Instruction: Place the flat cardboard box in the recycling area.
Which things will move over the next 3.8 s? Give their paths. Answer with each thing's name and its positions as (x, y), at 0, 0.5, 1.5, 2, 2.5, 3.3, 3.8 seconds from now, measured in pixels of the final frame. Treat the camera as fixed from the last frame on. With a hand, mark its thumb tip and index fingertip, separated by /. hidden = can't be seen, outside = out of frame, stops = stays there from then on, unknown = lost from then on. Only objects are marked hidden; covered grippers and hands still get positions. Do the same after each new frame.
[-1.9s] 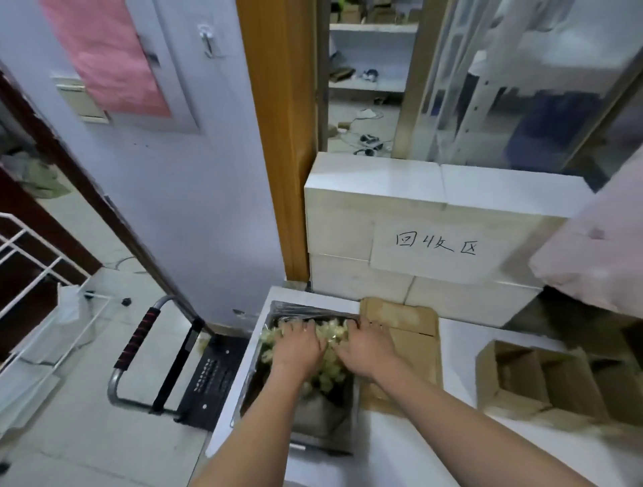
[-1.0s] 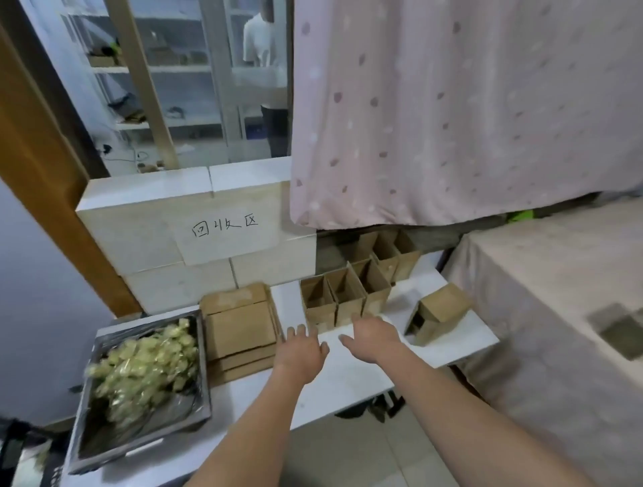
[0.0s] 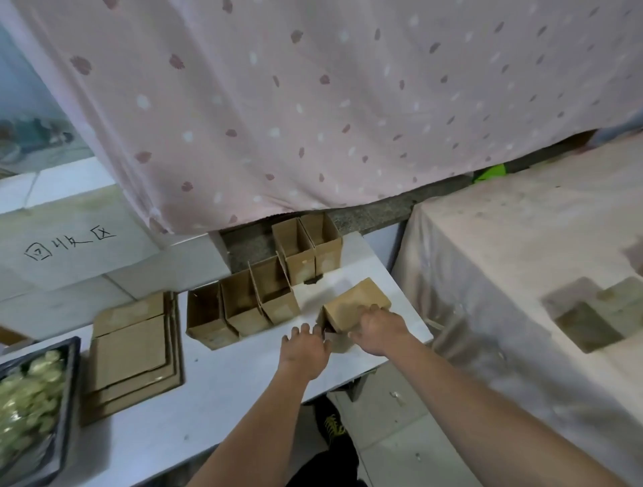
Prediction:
small brown cardboard box: (355, 308) (358, 310) (351, 293) (355, 302) (361, 309) (361, 306) (372, 303)
left hand: (326, 338)/(315, 328) (324, 311)/(317, 307) (347, 276)/(331, 276) (352, 291)/(334, 287) (358, 291)/(342, 299) (340, 298)/(346, 309) (353, 280)/(328, 277)
right hand: (350, 330)/(362, 311) (358, 331)/(333, 290) (350, 308)/(358, 285) (356, 301)/(354, 295) (359, 285)/(363, 292) (376, 281)/(381, 294) (365, 278)/(377, 284)

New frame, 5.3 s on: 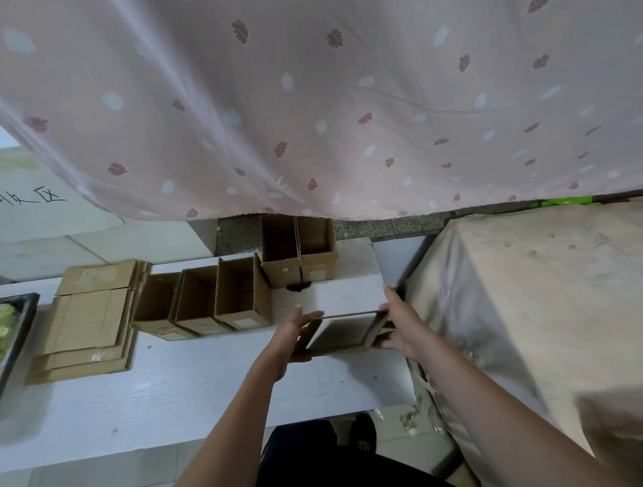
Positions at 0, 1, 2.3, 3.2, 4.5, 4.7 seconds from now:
small brown cardboard box: (342, 334) (338, 343) (337, 340) (326, 335) outside outside
left hand: (302, 306)/(323, 314) (322, 347)/(313, 323) (330, 342)/(321, 319) (324, 351)/(302, 314) outside outside
right hand: (380, 287)/(374, 307) (355, 343)/(381, 335) (345, 338)/(348, 312) (336, 312)/(338, 305) (136, 464)/(144, 447) outside/(70, 477)

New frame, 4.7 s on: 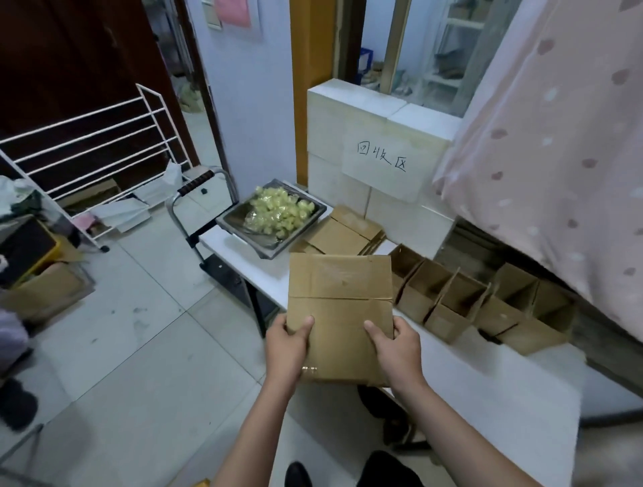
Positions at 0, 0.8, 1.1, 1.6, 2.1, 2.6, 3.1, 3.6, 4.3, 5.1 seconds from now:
small brown cardboard box: (340, 317) (314, 227) (324, 215) (334, 229) (342, 233) stops
left hand: (310, 317)/(305, 317) (293, 219)/(288, 220) (306, 210)/(302, 210) (320, 221)/(313, 223) (330, 234)/(323, 218) (332, 240)/(342, 227) (334, 242)/(341, 229) (340, 233)/(345, 223) (345, 222)/(348, 214) (323, 220)/(326, 219)
right hand: (368, 320)/(372, 318) (334, 231)/(344, 239) (341, 223)/(343, 226) (347, 235)/(349, 241) (356, 239)/(358, 243) (355, 239)/(361, 248) (356, 240)/(371, 245) (346, 237)/(361, 231) (350, 221)/(366, 221) (331, 223)/(350, 232)

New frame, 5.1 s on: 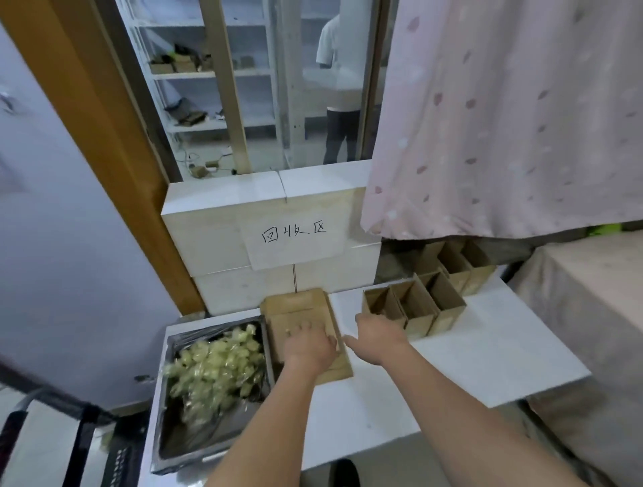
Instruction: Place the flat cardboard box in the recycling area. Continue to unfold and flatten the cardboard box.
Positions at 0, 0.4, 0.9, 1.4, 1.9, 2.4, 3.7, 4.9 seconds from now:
small open-top cardboard box: (474, 265) (474, 265) (474, 265) (474, 265) (474, 265) (474, 265) (518, 292) (572, 303)
small open-top cardboard box: (448, 268) (448, 268) (448, 268) (448, 268) (448, 268) (448, 268) (482, 298) (489, 322)
left hand: (328, 334)/(316, 330) (388, 357)/(374, 346) (481, 356)/(460, 347) (506, 355)/(482, 346) (503, 314)/(483, 312) (484, 276)/(468, 269) (505, 322)/(502, 313) (561, 287)/(567, 311)
right hand: (347, 332)/(361, 323) (406, 358)/(420, 349) (504, 356)/(514, 350) (527, 352)/(534, 347) (505, 309)/(511, 306) (494, 275)/(493, 270) (537, 317)/(534, 317) (573, 311)/(582, 316)

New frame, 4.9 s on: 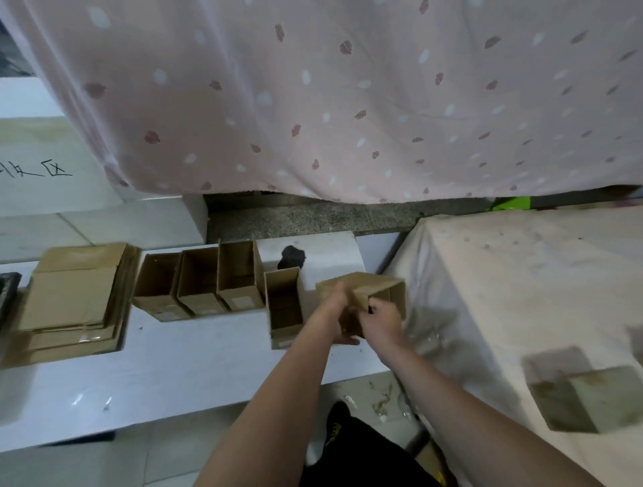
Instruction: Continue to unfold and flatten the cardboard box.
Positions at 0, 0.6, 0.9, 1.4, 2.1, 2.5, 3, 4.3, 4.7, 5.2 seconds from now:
small open-top cardboard box: (362, 299) (353, 289) (365, 301) (360, 328) (357, 326) stops
left hand: (349, 281)/(357, 307) (363, 280)/(336, 289) (372, 307)/(344, 271) (370, 337)/(361, 296) (383, 329)/(356, 299) (386, 329)/(355, 300) (388, 329)/(354, 301) (388, 330)/(353, 300) (382, 330)/(353, 302) (380, 332)/(351, 301)
right hand: (355, 310)/(355, 318) (387, 312)/(384, 315) (394, 291)/(388, 266) (385, 338)/(369, 296) (369, 315)/(367, 305) (365, 316)/(368, 314) (367, 313)/(366, 313) (369, 319)/(365, 318) (369, 318)/(360, 310) (369, 325)/(361, 308)

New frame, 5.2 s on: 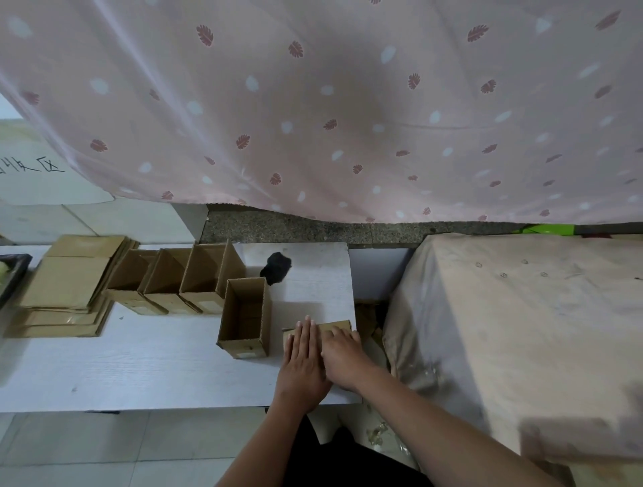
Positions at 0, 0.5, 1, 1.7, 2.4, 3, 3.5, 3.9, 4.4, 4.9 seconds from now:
small open-top cardboard box: (318, 346) (317, 347) (318, 347) (318, 347) (314, 348) (318, 343) (329, 338) (331, 335) (324, 336) (323, 337)
left hand: (332, 362)/(311, 322) (342, 362)/(310, 322) (342, 364)/(311, 322) (346, 359)/(313, 320) (344, 360)/(331, 322) (346, 351)/(332, 299) (341, 353)/(324, 301) (322, 359)/(303, 310) (335, 343)/(307, 309) (334, 339)/(308, 308)
right hand: (324, 351)/(322, 331) (330, 337)/(329, 336) (326, 341)/(321, 334) (353, 327)/(352, 339) (368, 326)/(358, 313) (346, 315)/(338, 318) (335, 325)/(332, 321) (352, 310)/(348, 315) (325, 331)/(325, 325) (326, 324)/(341, 323)

